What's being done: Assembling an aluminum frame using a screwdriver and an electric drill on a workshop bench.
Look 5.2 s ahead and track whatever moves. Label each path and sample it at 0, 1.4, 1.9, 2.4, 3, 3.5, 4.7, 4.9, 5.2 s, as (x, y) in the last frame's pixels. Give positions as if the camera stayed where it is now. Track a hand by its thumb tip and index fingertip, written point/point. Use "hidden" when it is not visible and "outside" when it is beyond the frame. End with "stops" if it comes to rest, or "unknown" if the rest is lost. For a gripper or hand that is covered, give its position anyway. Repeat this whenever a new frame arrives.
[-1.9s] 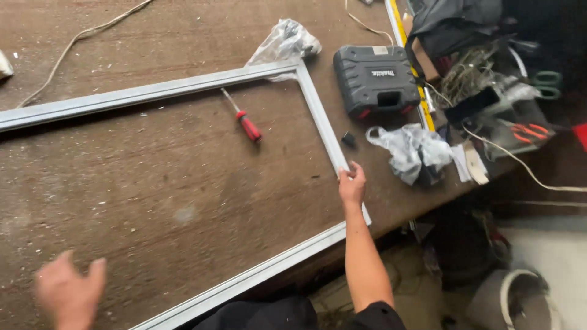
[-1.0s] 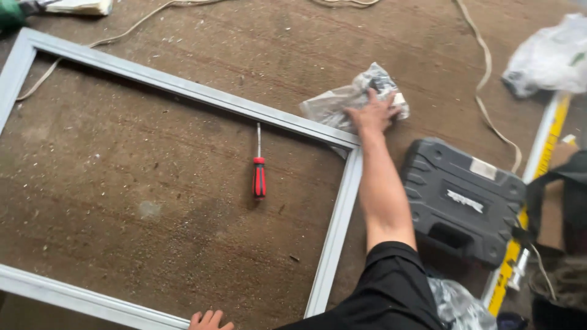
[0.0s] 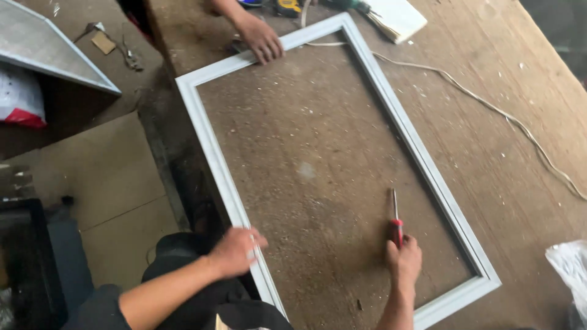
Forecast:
rectangular aluminum frame: (335, 179) (286, 112) (262, 85) (261, 85) (299, 100) (313, 129) (381, 275) (381, 281) (382, 268)
red and black screwdriver: (397, 226) hidden hidden hidden hidden hidden (325, 259) stops
left hand: (255, 258)/(262, 244) (198, 93)/(186, 85) (196, 90)/(187, 84) (199, 88)/(186, 75) (331, 46)/(337, 36) (329, 44)/(333, 37) outside outside outside
right hand: (391, 243)/(403, 237) (330, 56)/(356, 45) (214, 71)/(219, 67) (233, 57)/(240, 42) (364, 61)/(377, 61) (362, 63)/(383, 60) outside stops

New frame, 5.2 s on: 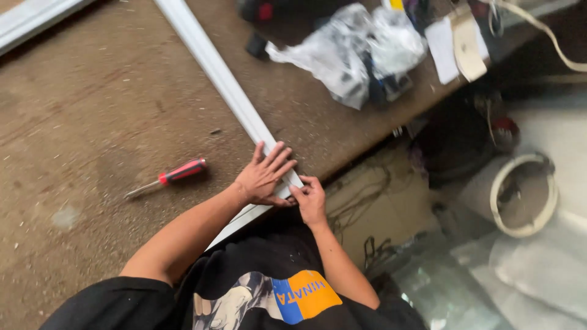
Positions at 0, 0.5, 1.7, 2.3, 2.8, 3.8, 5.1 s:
red and black screwdriver: (171, 177) (198, 179) (293, 194) (290, 193) (288, 193) (286, 186) hidden
left hand: (286, 205)/(293, 161) (199, 194)/(196, 173) (297, 200)/(299, 183) (294, 201)/(295, 187) (292, 200)/(294, 182) (292, 194)/(292, 178) (295, 188)/(295, 176)
right hand: (291, 187)/(298, 177) (339, 189)/(339, 188) (337, 243)/(340, 234) (266, 185)/(277, 154) (343, 208)/(346, 165) (316, 205)/(315, 151) (267, 164)/(274, 131)

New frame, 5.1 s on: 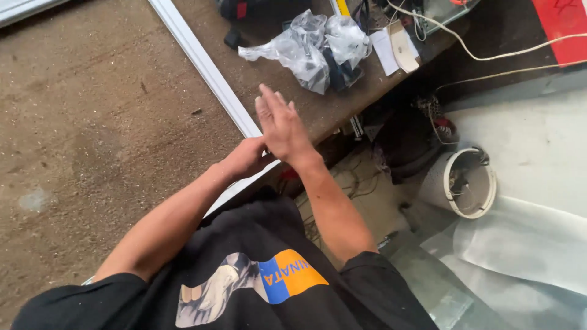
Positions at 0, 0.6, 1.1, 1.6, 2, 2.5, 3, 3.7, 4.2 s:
rectangular aluminum frame: (96, 138) (96, 138) (96, 138) (96, 138) (96, 138) (96, 138) (96, 138) (96, 138) (72, 173)
red and black screwdriver: hidden (274, 141) (234, 126) (186, 107) (102, 115) (126, 98) (143, 104) (26, 264) outside
small black plastic piece: hidden hidden hidden hidden hidden hidden (237, 82) (206, 139) hidden
left hand: (278, 156)/(277, 145) (280, 154)/(279, 140) (284, 161)/(284, 147) (211, 115)/(198, 105) (122, 113)/(101, 111) (142, 94)/(126, 92) (163, 101)/(149, 95) (43, 265)/(26, 271) outside
right hand: (256, 102)/(259, 84) (321, 91)/(310, 68) (249, 120)/(254, 105) (313, 95)/(312, 96) (267, 103)/(267, 102) (362, 29)/(363, 27) (231, 81)/(229, 78) (201, 146)/(198, 140) (265, 138)/(291, 118)

